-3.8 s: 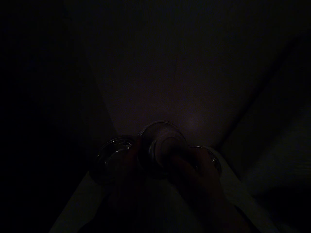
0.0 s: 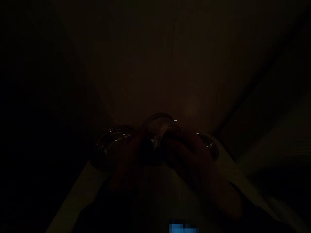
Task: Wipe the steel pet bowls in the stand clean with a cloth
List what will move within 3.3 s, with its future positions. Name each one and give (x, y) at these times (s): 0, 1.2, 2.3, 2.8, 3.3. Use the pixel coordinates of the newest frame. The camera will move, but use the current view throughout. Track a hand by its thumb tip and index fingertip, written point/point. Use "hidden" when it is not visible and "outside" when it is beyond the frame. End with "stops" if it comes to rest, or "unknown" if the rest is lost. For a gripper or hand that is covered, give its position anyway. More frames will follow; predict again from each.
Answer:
right hand: (174, 145)/(169, 139) (180, 144)/(174, 137) (181, 142)/(178, 136) (183, 141)/(178, 135) (177, 151)/(171, 145)

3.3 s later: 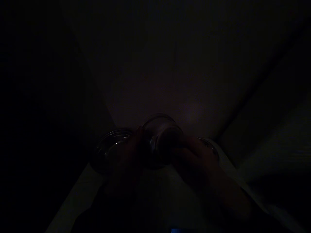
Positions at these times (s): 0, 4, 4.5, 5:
dark blue cloth: (172, 145) (161, 137) (169, 139) (169, 138)
right hand: (178, 154)/(172, 148) (161, 150)/(156, 126) (168, 142)/(164, 122) (170, 142)/(166, 121)

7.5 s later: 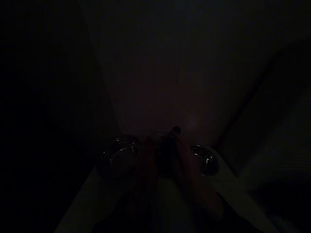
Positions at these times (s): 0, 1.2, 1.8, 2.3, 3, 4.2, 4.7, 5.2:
dark blue cloth: (170, 148) (175, 146) (177, 146) (180, 143) (171, 146) (177, 141) (177, 142) (175, 142)
right hand: (171, 154)/(168, 134) (176, 149)/(173, 130) (178, 151)/(176, 131) (183, 148)/(179, 129) (168, 159)/(169, 135) (163, 165)/(166, 139) (164, 164)/(169, 137) (163, 162)/(167, 137)

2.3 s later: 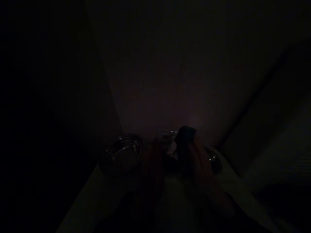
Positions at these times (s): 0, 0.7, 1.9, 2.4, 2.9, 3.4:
steel pet bowl: (173, 153) (168, 156) (167, 157) stops
dark blue cloth: (184, 143) (175, 145) (181, 141) (181, 142) stops
left hand: (150, 133)/(165, 148) (151, 132)/(168, 143) (154, 131)/(168, 142) (148, 134)/(160, 141) unknown
right hand: (187, 148)/(183, 129) (171, 158)/(173, 135) (167, 164)/(171, 138) (168, 163)/(173, 137) (167, 162)/(171, 137) (165, 164)/(170, 138)

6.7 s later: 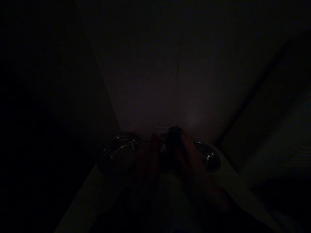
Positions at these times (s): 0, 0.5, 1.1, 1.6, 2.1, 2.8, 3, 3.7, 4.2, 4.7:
steel pet bowl: (167, 152) (160, 146) (160, 144) (159, 144) (163, 143) (163, 145) (164, 144) (168, 140) stops
dark blue cloth: (174, 141) (180, 137) (181, 138) (174, 142) (174, 136) (173, 138) (171, 140) (174, 143) (177, 145) (186, 138)
left hand: (155, 131)/(166, 146) (145, 139)/(148, 135) (143, 140)/(146, 132) (138, 138)/(146, 127) (149, 133)/(156, 129) (154, 147)/(149, 136) (152, 135)/(159, 126) (155, 132)/(164, 128) (165, 137)/(178, 138) (176, 141)/(183, 147)
right hand: (173, 147)/(172, 128) (182, 138)/(181, 124) (184, 142)/(182, 123) (175, 161)/(170, 135) (168, 165)/(157, 145) (172, 165)/(162, 143) (169, 162)/(162, 139) (172, 157)/(176, 126) (172, 158)/(177, 124) (177, 144)/(176, 129)

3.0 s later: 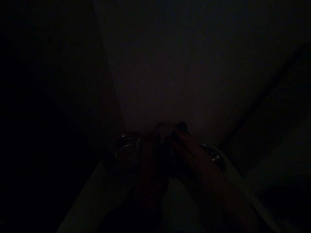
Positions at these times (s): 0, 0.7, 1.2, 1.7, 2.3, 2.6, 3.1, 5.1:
steel pet bowl: (169, 145) (173, 141) (174, 141) (172, 140) (173, 143) (180, 147) (183, 141) (188, 148)
dark blue cloth: (176, 142) (179, 145) (182, 146) (191, 140) (195, 136) (202, 131) (195, 141) hidden
left hand: (158, 135)/(164, 127) (161, 133)/(169, 129) (170, 138)/(183, 139) (182, 143)/(188, 149) (189, 153)/(193, 148) (195, 163)/(199, 164) (184, 148)/(190, 149) (180, 146)/(185, 150)
right hand: (174, 163)/(167, 139) (177, 158)/(182, 127) (176, 159)/(183, 126) (183, 146)/(181, 131) (186, 142)/(185, 135) (198, 133)/(193, 131) (187, 150)/(184, 128) unknown

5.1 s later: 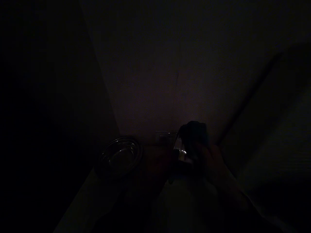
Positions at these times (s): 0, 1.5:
steel pet bowl: (184, 151) (168, 145)
left hand: (176, 149)/(182, 153) (148, 137)/(159, 127)

